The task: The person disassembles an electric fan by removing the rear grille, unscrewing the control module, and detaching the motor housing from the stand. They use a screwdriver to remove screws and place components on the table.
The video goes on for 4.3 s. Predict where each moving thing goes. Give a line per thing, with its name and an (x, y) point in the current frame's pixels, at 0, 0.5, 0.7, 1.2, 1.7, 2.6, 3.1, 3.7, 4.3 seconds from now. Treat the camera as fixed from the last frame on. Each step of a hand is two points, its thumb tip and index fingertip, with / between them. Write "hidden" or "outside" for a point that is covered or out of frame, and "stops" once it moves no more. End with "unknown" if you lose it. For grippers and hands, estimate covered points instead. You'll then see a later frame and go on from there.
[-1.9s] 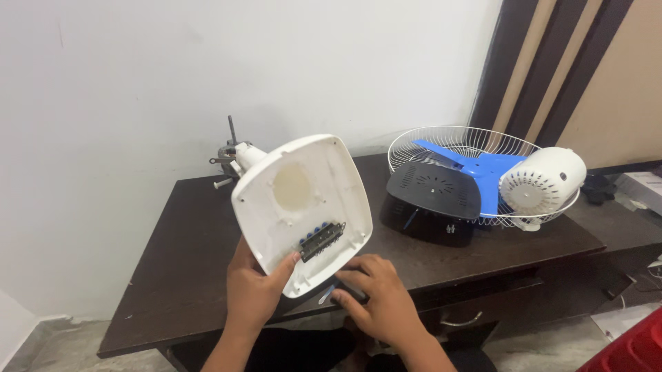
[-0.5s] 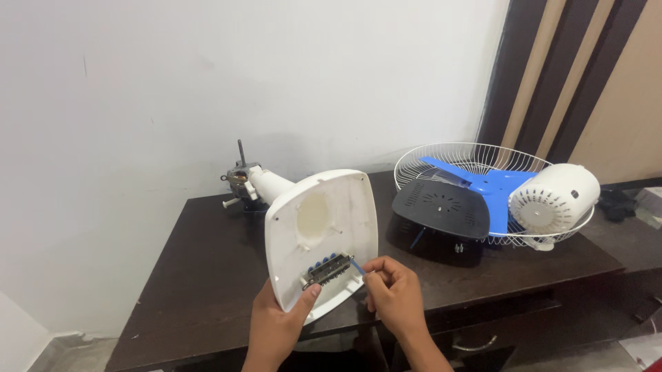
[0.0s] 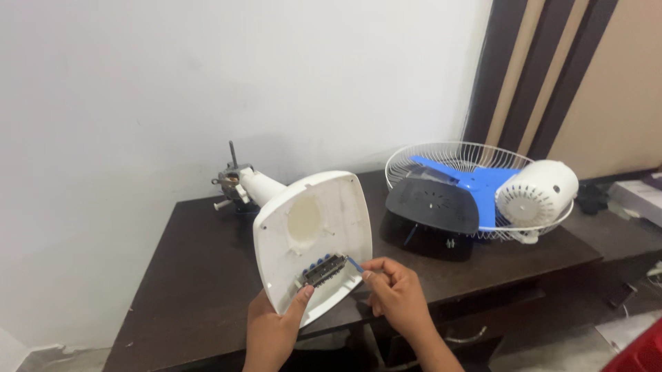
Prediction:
left hand: (307, 288)/(300, 281) (306, 287)/(296, 285) (304, 285)/(300, 281) (303, 289)/(297, 288) (301, 291)/(295, 287) (294, 300)/(292, 292) (295, 299)/(293, 293) (293, 299)/(292, 289) (293, 299)/(290, 297)

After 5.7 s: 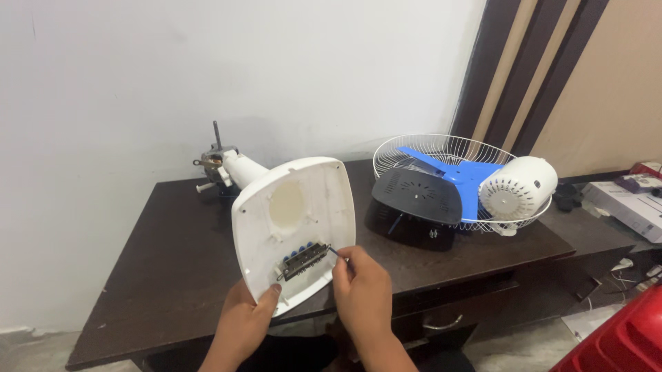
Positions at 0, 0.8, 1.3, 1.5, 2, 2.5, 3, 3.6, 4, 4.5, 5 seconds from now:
right hand: (341, 261)/(341, 258) (340, 260)/(341, 255) (343, 254)/(342, 253) (344, 254)/(343, 253) (340, 259)/(332, 265) (334, 260)/(336, 254) (335, 263)/(337, 256) (335, 255)/(335, 256) (331, 262)/(332, 253) (351, 262)/(351, 245) (321, 247)/(327, 252)

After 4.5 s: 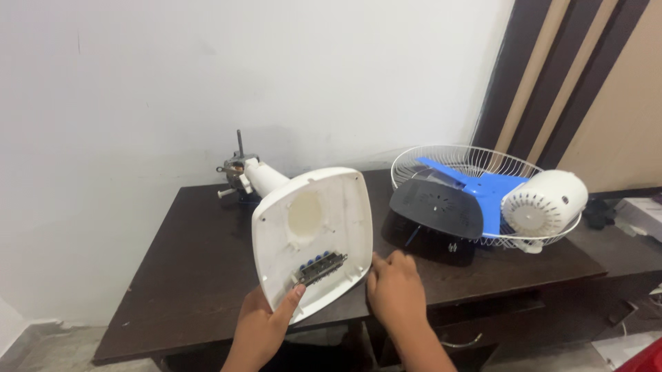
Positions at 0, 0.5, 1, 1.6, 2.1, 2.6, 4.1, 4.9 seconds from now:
small blue screwdriver: hidden hidden hidden hidden (371, 257) (366, 272) (340, 274) (343, 277)
switch module with blue buttons: (322, 268) (319, 267) (321, 268) (319, 263) (316, 262) (326, 255) (324, 265) (325, 267)
left hand: (301, 284)/(295, 282) (299, 286)/(294, 288) (302, 286)/(295, 285) (301, 283)/(294, 291) (282, 291)/(239, 261) (328, 286)/(329, 256) (314, 285)/(321, 259) (314, 285)/(321, 261)
right hand: (372, 271)/(373, 254) (345, 254)/(350, 260) (347, 256)/(352, 264) (344, 258)/(351, 258) (380, 248)/(379, 245) (359, 303)/(367, 273) (353, 283)/(347, 291) (361, 283)/(351, 289)

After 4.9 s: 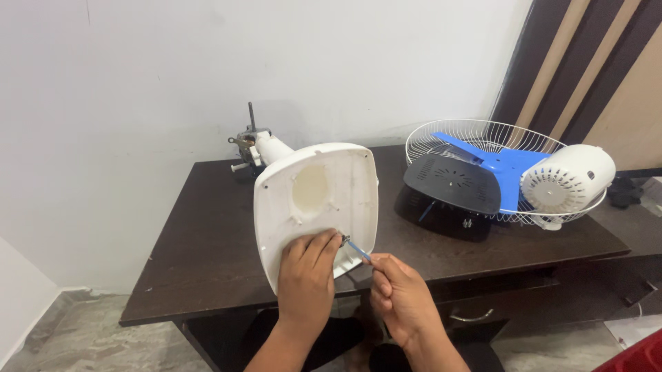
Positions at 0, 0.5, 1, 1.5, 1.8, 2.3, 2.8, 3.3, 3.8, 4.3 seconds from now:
small blue screwdriver: (359, 251) (359, 250) (360, 253) (358, 244) (360, 249) (382, 240) (386, 241) (390, 242) stops
small metal screw: hidden hidden hidden hidden hidden (348, 238) (348, 238) (346, 234) (418, 232) (485, 231)
right hand: (377, 257)/(367, 263) (376, 256)/(366, 263) (369, 258)/(371, 255) (363, 258)/(361, 245) (364, 257)/(364, 246) (388, 250)/(387, 237) (364, 231)/(366, 233) (351, 235)/(356, 241) (399, 224)/(400, 222) (493, 231)/(492, 229)

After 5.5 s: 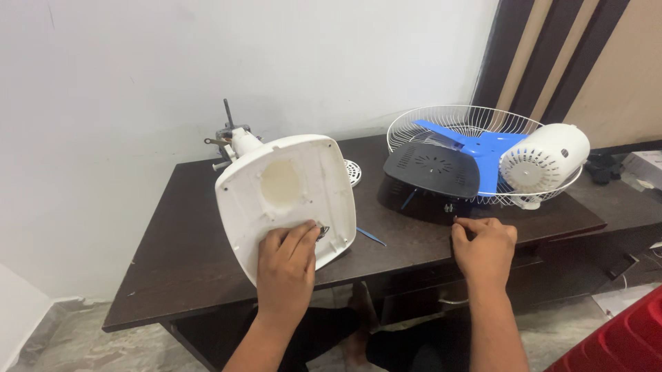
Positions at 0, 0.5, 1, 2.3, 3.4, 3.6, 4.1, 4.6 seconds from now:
white fan stand with base and motor: (286, 204) (285, 204) (285, 204) (289, 207) (289, 207) (290, 206) (278, 219) (191, 235)
switch module with blue buttons: (321, 231) (321, 231) (321, 232) (337, 238) (388, 218) (421, 217) (428, 228) (432, 230)
left hand: (313, 247)/(316, 227) (312, 248)/(316, 227) (311, 250)/(316, 228) (329, 256)/(326, 232) (244, 264)/(195, 241) (267, 247)/(222, 220) (250, 260)/(247, 253) (147, 280)/(85, 277)
right hand: (455, 225)/(457, 220) (456, 223)/(458, 218) (454, 227)/(457, 221) (357, 228)/(355, 237) (397, 224)/(399, 211) (430, 221)/(439, 217) (441, 224)/(447, 221) (351, 250)/(350, 231)

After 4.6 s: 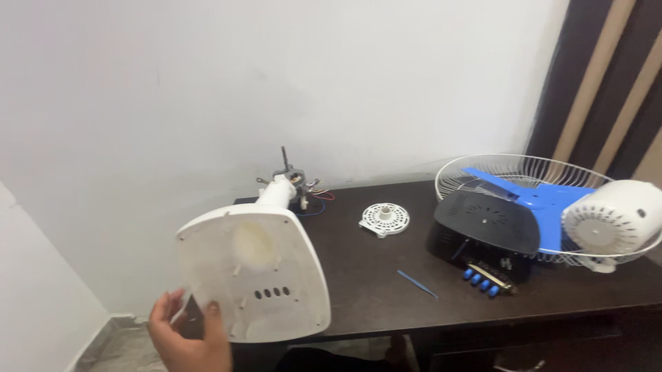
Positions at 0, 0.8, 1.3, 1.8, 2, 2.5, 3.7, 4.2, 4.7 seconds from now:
white fan stand with base and motor: (255, 267) (267, 270) (227, 261) (238, 236) (254, 228) (269, 213) (270, 210) (273, 213) (272, 241)
left hand: (214, 306)/(165, 297) (347, 291)/(286, 262) (279, 304)/(232, 268) (259, 321)/(219, 262) (256, 317)/(234, 262) (245, 294)/(238, 274) (291, 189)/(296, 204) (293, 180)/(296, 206) (306, 232)/(294, 225)
right hand: (414, 300)/(413, 280) (399, 293)/(392, 285) (417, 290)/(423, 275) (424, 287)/(424, 282) (425, 294)/(424, 284) (425, 295)/(428, 291) (436, 286)/(431, 283) (435, 287)/(431, 285) (432, 284)/(430, 274)

